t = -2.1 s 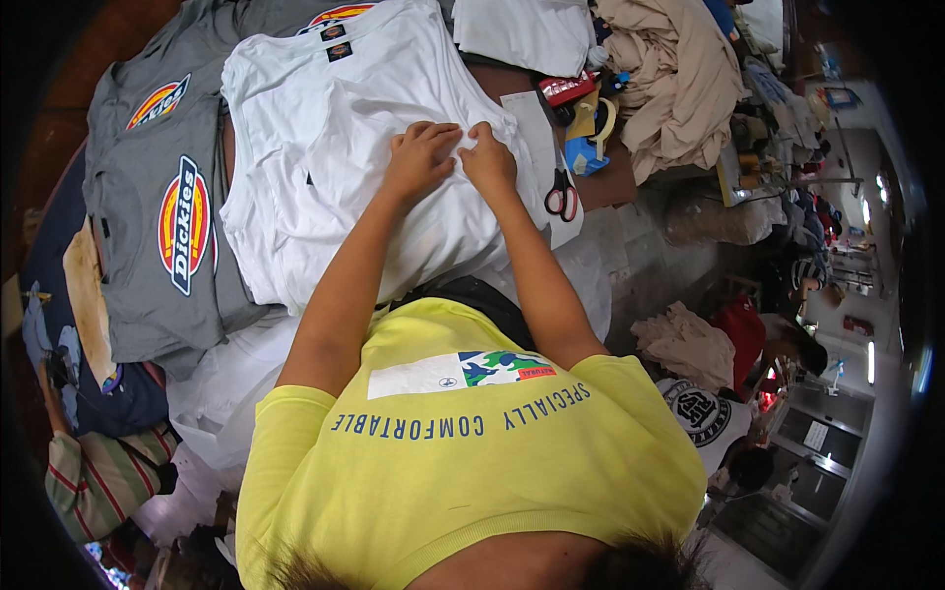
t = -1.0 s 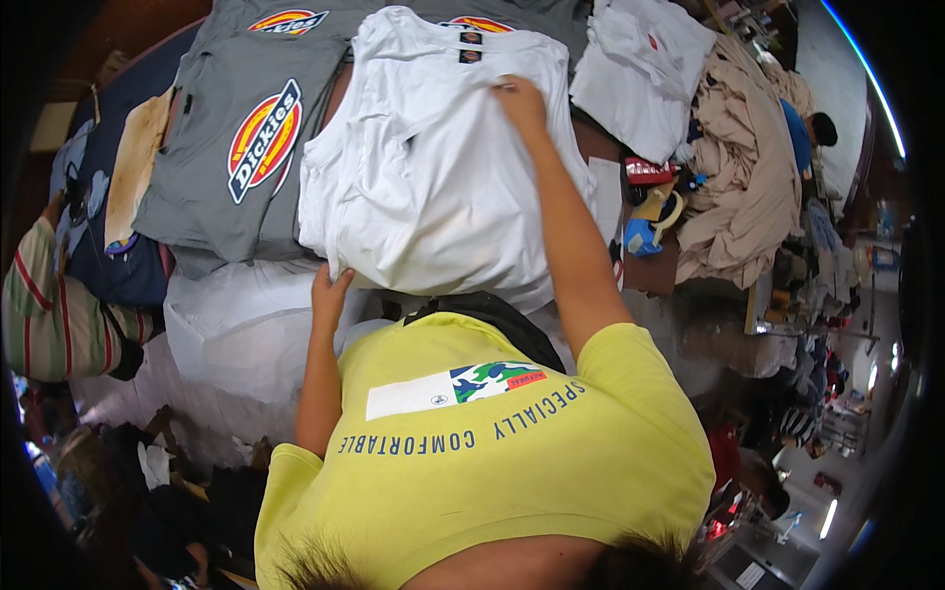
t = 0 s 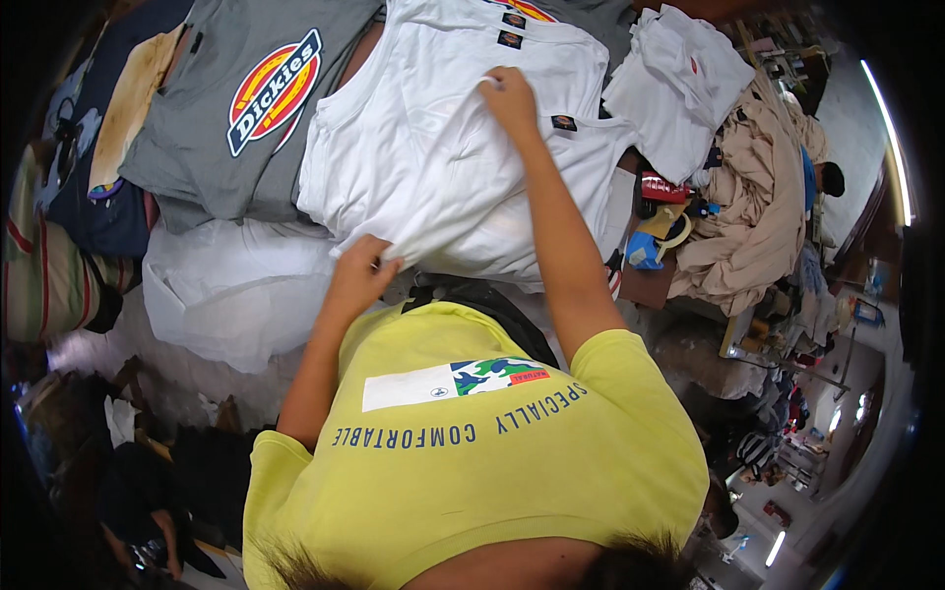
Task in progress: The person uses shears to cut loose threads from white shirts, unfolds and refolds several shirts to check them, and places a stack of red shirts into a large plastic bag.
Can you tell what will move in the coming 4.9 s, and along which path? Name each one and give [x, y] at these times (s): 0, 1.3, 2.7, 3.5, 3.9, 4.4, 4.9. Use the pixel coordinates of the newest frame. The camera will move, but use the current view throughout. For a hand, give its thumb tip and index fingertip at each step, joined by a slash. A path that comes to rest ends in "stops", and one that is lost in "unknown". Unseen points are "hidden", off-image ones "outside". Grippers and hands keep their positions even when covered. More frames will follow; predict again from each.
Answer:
white sleeveless Dickies shirt: [465, 192] [479, 194] [574, 149] [521, 136] [522, 209] [506, 190] [497, 248]
left hand: [395, 260]/[388, 250] [340, 173]/[323, 156] outside [318, 93]/[335, 72] [292, 94]/[302, 80] [314, 104]/[326, 97] [270, 157]/[280, 151]
right hand: [480, 87]/[485, 81] [606, 210]/[614, 204] [775, 229]/[789, 196] [664, 223]/[669, 199] [705, 267]/[715, 267] [659, 252]/[661, 242] [659, 306]/[660, 299]

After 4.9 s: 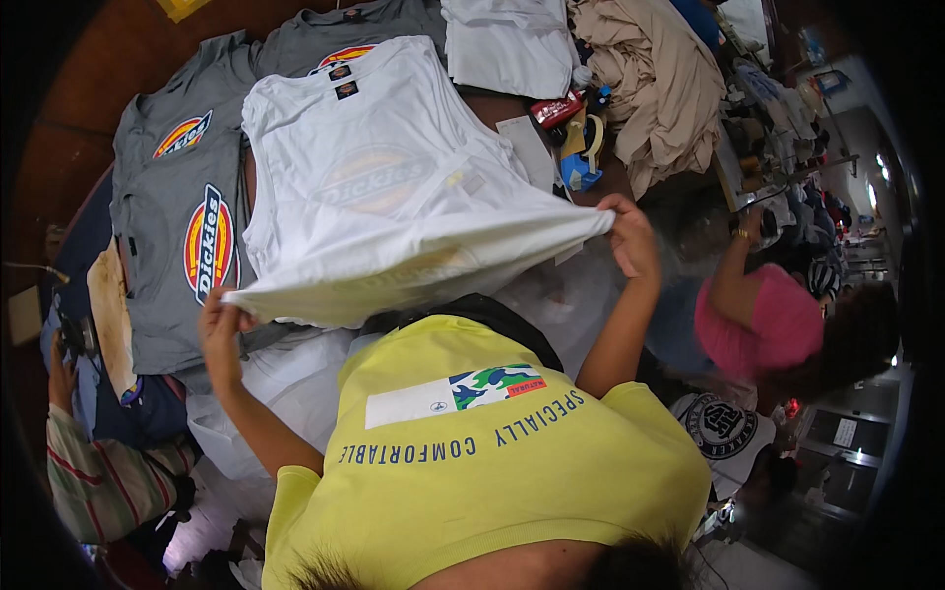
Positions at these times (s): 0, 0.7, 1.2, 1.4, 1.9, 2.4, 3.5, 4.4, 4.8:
white sleeveless Dickies shirt: [421, 258] [403, 196] outside [427, 265] outside [428, 166] outside outside [505, 6]
left hand: [226, 298]/[231, 289] [165, 190]/[139, 138] [81, 339]/[94, 322] [137, 179]/[140, 164] [399, 275]/[442, 230] [265, 142]/[263, 111] [310, 225]/[300, 209] stops
right hand: [609, 209]/[605, 202] [665, 82]/[682, 45] [744, 147]/[747, 138] [668, 75]/[668, 64] [469, 251]/[428, 176] [398, 56]/[418, 64] [474, 1]/outside [509, 5]/outside [471, 142]/[477, 137]

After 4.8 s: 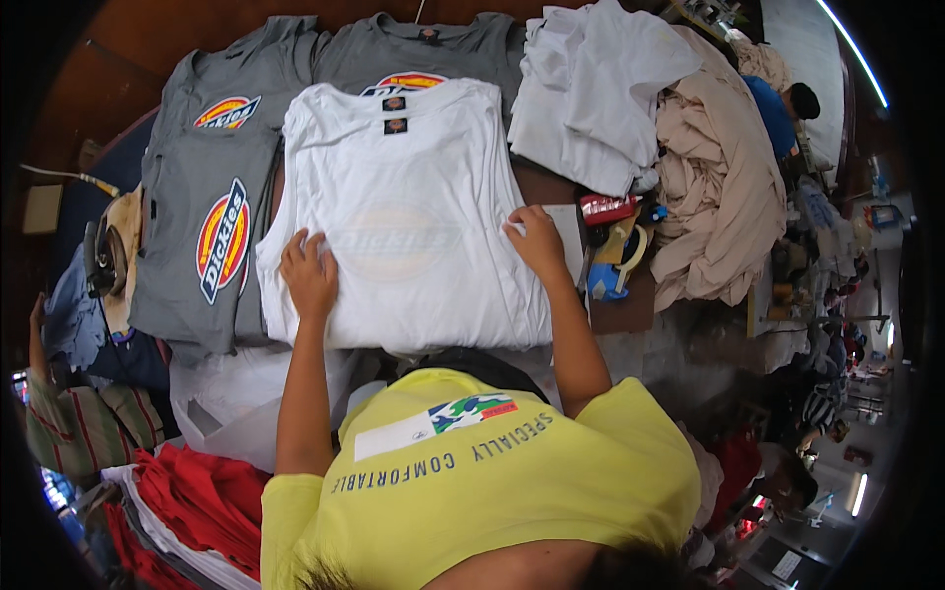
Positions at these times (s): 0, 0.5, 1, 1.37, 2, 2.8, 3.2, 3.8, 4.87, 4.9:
white sleeveless Dickies shirt: [411, 236] [397, 244] [390, 259] [387, 248] [386, 247] [296, 283] [357, 226] [390, 214] [390, 190] [397, 187]
left hand: [324, 254]/[317, 235] [296, 280]/[277, 268] [293, 283]/[278, 274] [284, 304]/[278, 298] [294, 266]/[279, 259] [142, 279]/[149, 259] [199, 86]/[194, 67] [289, 298]/[273, 293] [250, 250]/[259, 241] [249, 249]/[257, 239]
right hand: [509, 220]/[517, 216] [484, 267]/[496, 252] [522, 245]/[529, 222] [466, 224]/[471, 198] [475, 244]/[484, 214] [658, 259]/[650, 243] [596, 83]/[608, 68] [536, 292]/[558, 268] [541, 235]/[550, 231] [540, 237]/[552, 232]

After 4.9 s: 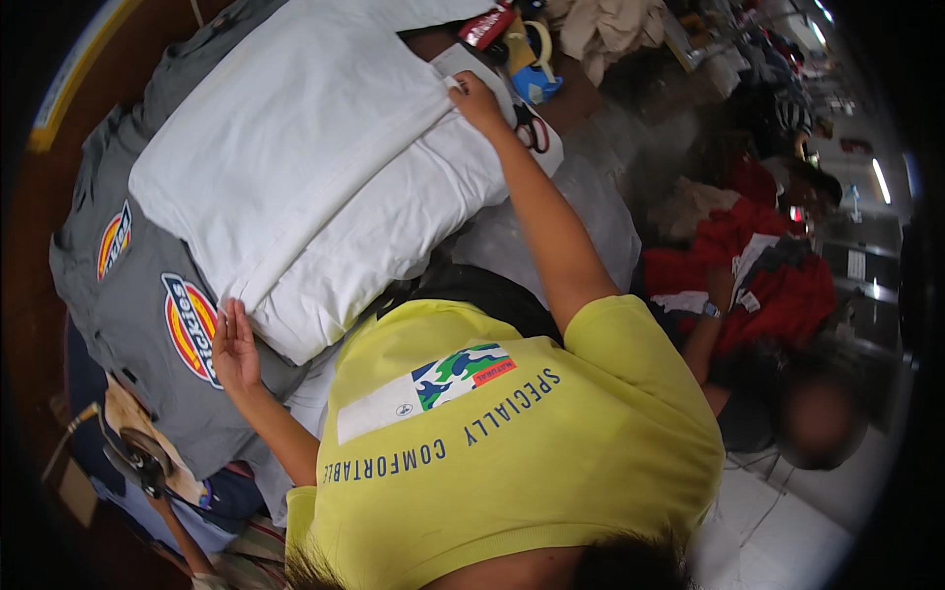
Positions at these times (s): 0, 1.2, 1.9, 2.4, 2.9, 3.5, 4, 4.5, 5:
white sleeveless Dickies shirt: [292, 147] [263, 517] stops
large clear plastic bag with printed shirts: [295, 413] [295, 413] [335, 422] [360, 424] [370, 439] [381, 448] [363, 476] [412, 501] [343, 517]
left hand: [221, 319]/[220, 306] [358, 378]/[342, 371] [443, 440]/[431, 433] [410, 538]/[382, 530] [343, 518]/[305, 514] [323, 501]/[323, 487] [307, 559]/[279, 544] [250, 559]/[247, 545] [268, 567]/[261, 552]
right hand: [449, 90]/[455, 80] [471, 272]/[467, 261] [388, 379]/[372, 347] [462, 366]/[458, 361] [466, 452]/[462, 439] [433, 561]/[422, 547] [456, 506]/[453, 499] [473, 518]/[464, 513] [479, 526]/[468, 521]

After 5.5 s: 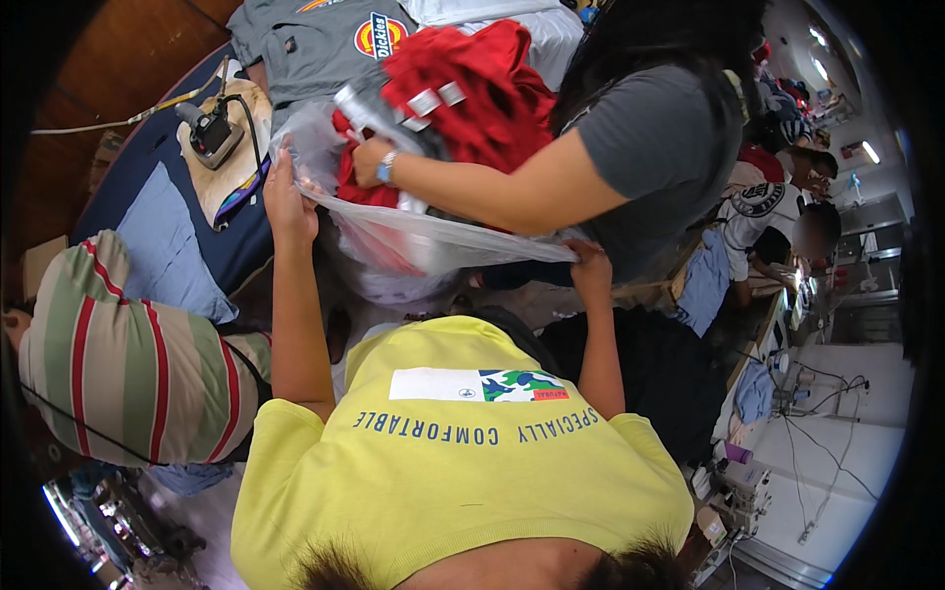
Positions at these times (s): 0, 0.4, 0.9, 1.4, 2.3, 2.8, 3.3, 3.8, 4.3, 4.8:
large clear plastic bag with printed shirts: [406, 236] [404, 226] [406, 225] [405, 217] [403, 232] [391, 229] [378, 248] [402, 241] [396, 237] [391, 229]
left hand: [280, 153]/[290, 138] [269, 143]/[279, 129] [272, 145]/[280, 133] [272, 147]/[280, 136] [268, 170]/[273, 158] [303, 171]/[276, 160] [385, 267]/[374, 267] outside [375, 227]/[362, 228] [392, 230]/[348, 213]
right hand: [578, 254]/[568, 243] [567, 247]/[559, 239] [570, 252]/[561, 237] [561, 253]/[554, 241] [551, 259]/[542, 247] [534, 262]/[525, 251] [517, 281]/[506, 269] [531, 265]/[520, 253] [513, 260]/[508, 248] [515, 260]/[517, 254]

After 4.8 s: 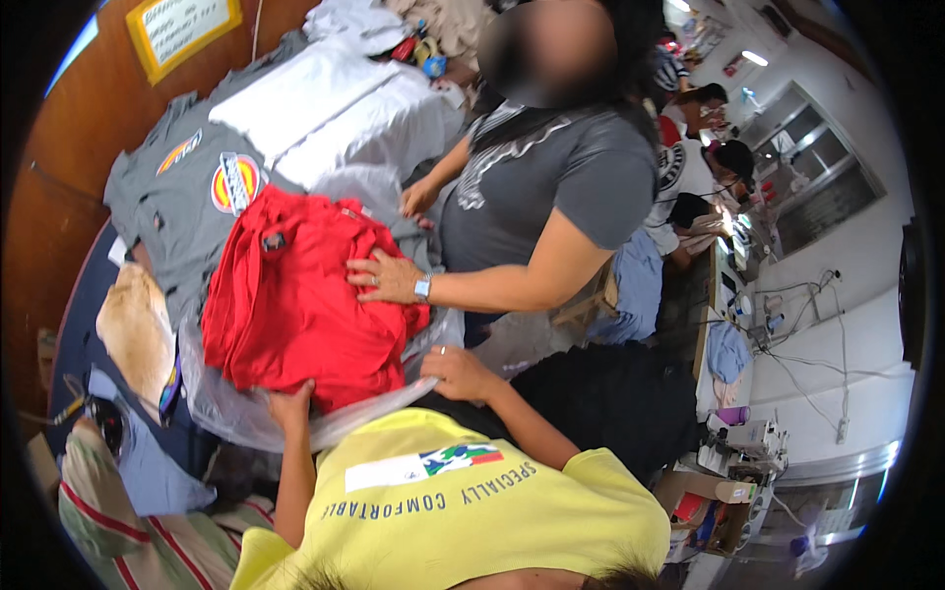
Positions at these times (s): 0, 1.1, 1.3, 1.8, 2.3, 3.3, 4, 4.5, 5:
large clear plastic bag with printed shirts: [310, 391] [306, 390] [320, 356] [328, 326] [316, 327] [329, 278] [320, 244] [355, 165] [355, 165]
translucent plastic bag: hidden [479, 201] [479, 201] [479, 201] [479, 201] [479, 201] [503, 155] [500, 187] [491, 186]
left hand: [314, 382]/[269, 377] [269, 378]/[242, 353] [279, 418]/[283, 399] [257, 286]/[252, 287] [251, 291]/[243, 287] [288, 247]/[258, 234] [291, 237]/[263, 233] [311, 137]/[296, 119] [319, 128]/[309, 115]
right hand: [430, 384]/[429, 378] [361, 372]/[364, 361] [306, 380]/[314, 372] [356, 392]/[348, 384] [463, 383]/[461, 375] [430, 295]/[412, 296] [528, 61]/[530, 61] [483, 173]/[504, 181] [474, 125]/[474, 126]

